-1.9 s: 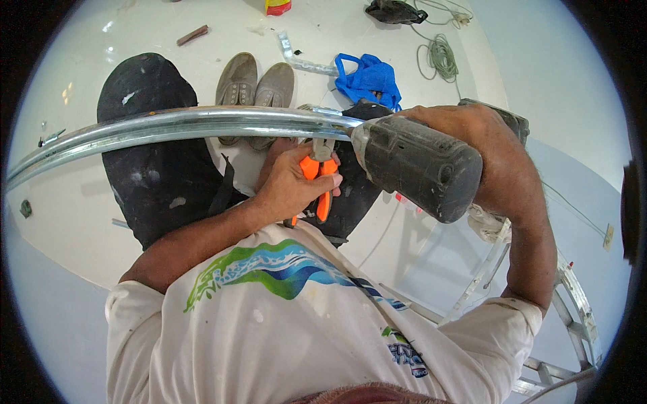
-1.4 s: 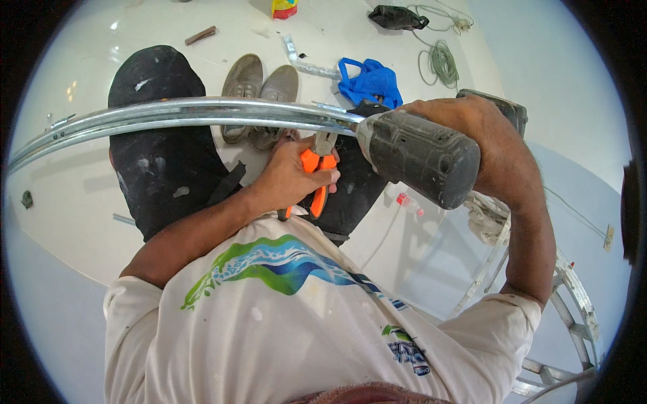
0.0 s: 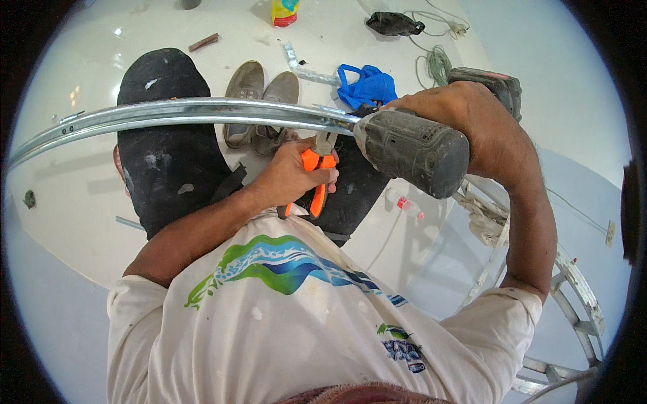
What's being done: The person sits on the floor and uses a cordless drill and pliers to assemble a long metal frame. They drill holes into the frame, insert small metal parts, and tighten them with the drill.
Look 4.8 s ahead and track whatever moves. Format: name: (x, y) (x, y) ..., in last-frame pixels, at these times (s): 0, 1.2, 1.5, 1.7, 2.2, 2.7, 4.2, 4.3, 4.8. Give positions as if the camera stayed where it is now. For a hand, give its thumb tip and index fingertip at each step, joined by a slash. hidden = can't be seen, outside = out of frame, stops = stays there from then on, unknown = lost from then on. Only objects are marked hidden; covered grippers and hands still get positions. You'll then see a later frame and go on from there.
long silver metal rail: (192, 111) (327, 116) (308, 106) (257, 107) (207, 99) (224, 89) (335, 49) (320, 43) (275, 33)
black cordless drill: (417, 149) (345, 201) (317, 187) (342, 197) hidden hidden (350, 258) stops
orange-handled pliers: (318, 165) (299, 166) (292, 161) (311, 161) (325, 164) (308, 163) (305, 183) (367, 199) (394, 160)
left hand: (335, 174)/(334, 164) (315, 167)/(319, 154) (308, 161)/(311, 146) (330, 172)/(327, 161) (343, 176)/(342, 164) (333, 170)/(332, 153) (324, 185)/(336, 160) (390, 209)/(396, 192) (423, 163)/(424, 162)
right hand: (416, 144)/(395, 122) (358, 220)/(370, 211) (323, 196)/(337, 198) (341, 202)/(353, 199) (458, 174)/(486, 168) (471, 156)/(486, 157) (508, 173)/(503, 139) (502, 160)/(497, 135) (444, 117)/(446, 93)

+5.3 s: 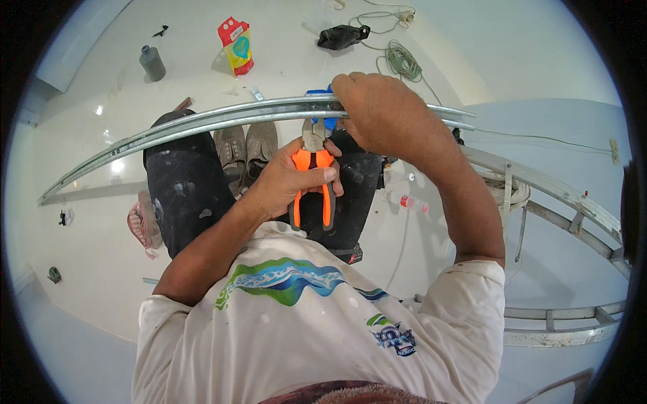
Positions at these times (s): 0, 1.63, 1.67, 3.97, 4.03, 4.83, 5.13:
long silver metal rail: (238, 114) (254, 141) (252, 141) (213, 150) (214, 150) (207, 147) (207, 148)
black cordless drill: (353, 254) hidden hidden (408, 163) (408, 162) (391, 169) (388, 172)
orange-handled pliers: (313, 164) (303, 179) (301, 178) (313, 177) stops
left hand: (333, 168)/(338, 153) (322, 186)/(325, 172) (321, 185)/(323, 170) (331, 183)/(331, 171) (331, 183)/(331, 171) (328, 177)/(327, 166) (328, 176)/(328, 165)
right hand: (348, 119)/(352, 99) (331, 241)/(338, 238) (329, 240)/(336, 237) (368, 184)/(349, 124) (368, 181)/(348, 124) (355, 167)/(322, 115) (360, 160)/(322, 111)

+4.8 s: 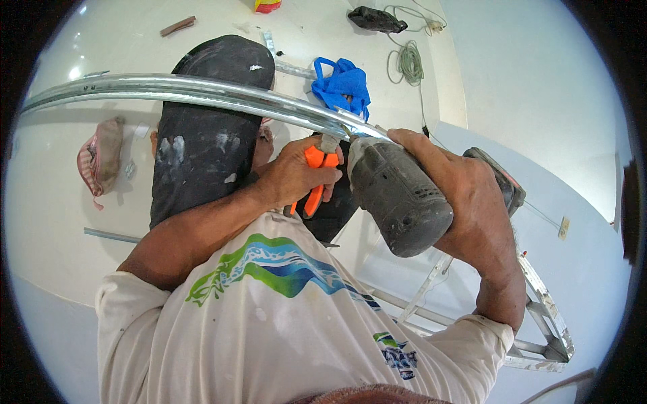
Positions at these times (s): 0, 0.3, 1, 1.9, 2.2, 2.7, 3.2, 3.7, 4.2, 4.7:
long silver metal rail: (207, 92) (207, 93) (235, 97) (254, 102) (259, 102) (253, 102) (229, 99) (215, 96) (211, 95) (210, 94)
black cordless drill: (402, 194) (400, 196) (457, 165) (443, 158) (443, 160) (489, 217) (434, 200) (415, 200) (416, 189) (417, 191)
orange-handled pliers: (320, 163) (320, 162) (319, 164) (320, 177) (323, 174) stops
left hand: (338, 175)/(339, 162) (337, 174)/(340, 162) (342, 174)/(348, 157) (337, 188)/(342, 173) (338, 185)/(345, 171) (341, 188)/(343, 173) (341, 189)/(342, 174) (341, 185)/(340, 171) stops
right hand: (399, 203)/(393, 141) (407, 200)/(397, 138) (419, 180)/(427, 166) (405, 168)/(415, 153) (403, 170)/(413, 150) (446, 214)/(453, 187) (412, 227)/(417, 175) (414, 205)/(406, 155) (415, 201)/(404, 156) (417, 199)/(405, 158)

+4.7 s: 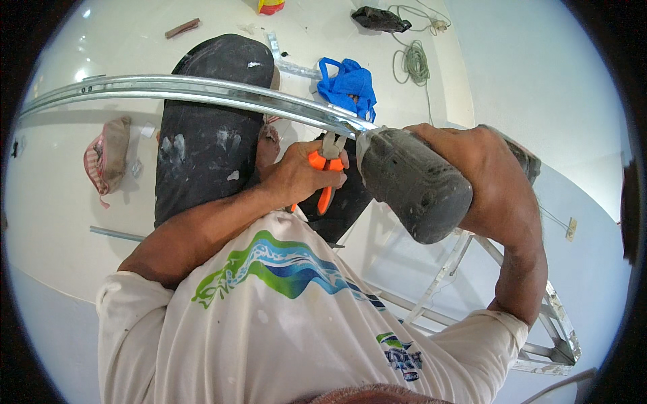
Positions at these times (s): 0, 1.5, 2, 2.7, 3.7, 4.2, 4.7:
long silver metal rail: (207, 91) (427, 198) (427, 198) (333, 124) (305, 93) (297, 33) (203, 42)
black cordless drill: (414, 182) (307, 212) (287, 228) (323, 222) stops
orange-handled pliers: (326, 166) (364, 225) (357, 239) (330, 195) hidden hidden hidden
left hand: (339, 181)/(339, 167) (366, 235)/(355, 226) (365, 236)/(351, 233) (305, 122)/(349, 90) (294, 111)/(295, 101) (342, 37)/(305, 44) (300, 49)/(294, 49)
right hand: (417, 193)/(404, 151) (300, 214)/(312, 214) (291, 216)/(300, 218) (326, 189)/(321, 190) (285, 177)/(288, 180) (331, 168)/(334, 169) (359, 96)/(365, 80)

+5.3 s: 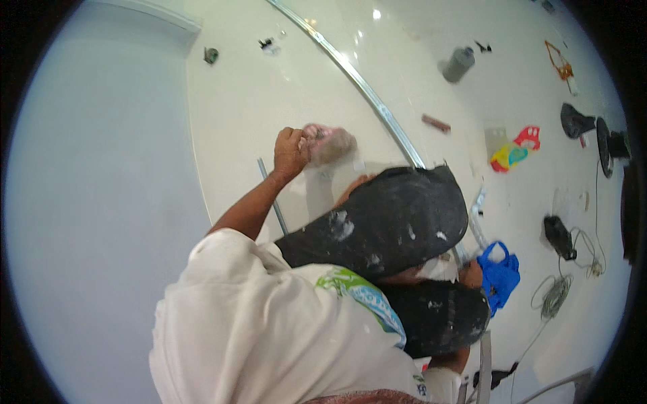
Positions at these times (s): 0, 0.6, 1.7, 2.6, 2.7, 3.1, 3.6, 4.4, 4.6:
pink and beige zip pouch: (327, 144) (329, 152) (309, 155) hidden hidden hidden hidden hidden hidden
clear plastic packet of metal parts: (477, 217) (477, 217) (477, 217) (477, 217) (477, 217) (477, 217) (472, 207) (543, 227) (559, 236)
left hand: (317, 142)/(314, 136) (302, 135)/(298, 129) (286, 208)/(284, 207) (411, 138)/(420, 121) (418, 174)/(423, 150) (421, 180)/(426, 160) (456, 189)/(448, 180) (559, 195)/(566, 213) (589, 189)/(597, 222)
right hand: (470, 273)/(476, 267) (504, 287)/(509, 283) (515, 281)/(512, 283) (384, 309)/(388, 305) (363, 297)/(365, 293) (407, 299)/(404, 299) (472, 222)/(472, 213) (511, 248)/(524, 246) (510, 253)/(528, 244)

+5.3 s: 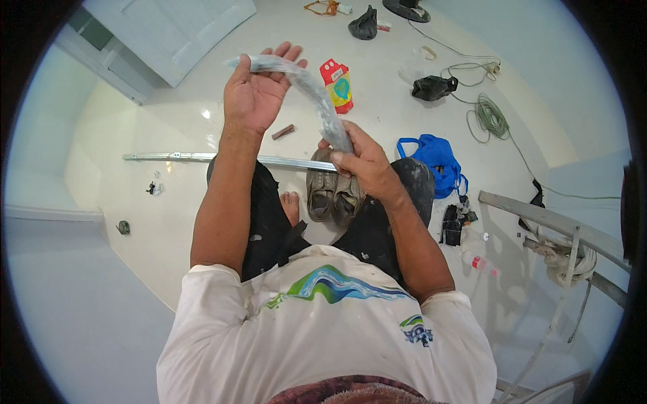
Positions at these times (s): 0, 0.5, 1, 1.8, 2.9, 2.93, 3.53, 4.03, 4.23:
clear plastic packet of metal parts: (311, 89) (329, 118) (366, 150) (353, 151) (353, 144) (353, 143) (352, 153) (351, 163) (347, 165)
left hand: (239, 60)/(273, 48) (262, 93)/(270, 87) (344, 126)/(351, 124) (351, 141)/(353, 140) (346, 136)/(347, 136) (346, 136)/(347, 136) (352, 138)/(351, 134) (353, 132)/(355, 139) (352, 129)/(353, 142)
right hand: (338, 149)/(331, 127) (390, 124)/(388, 110) (375, 129)/(377, 129) (363, 140)/(358, 134) (369, 137)/(370, 129) (369, 136)/(371, 128) (363, 138)/(364, 136) stops

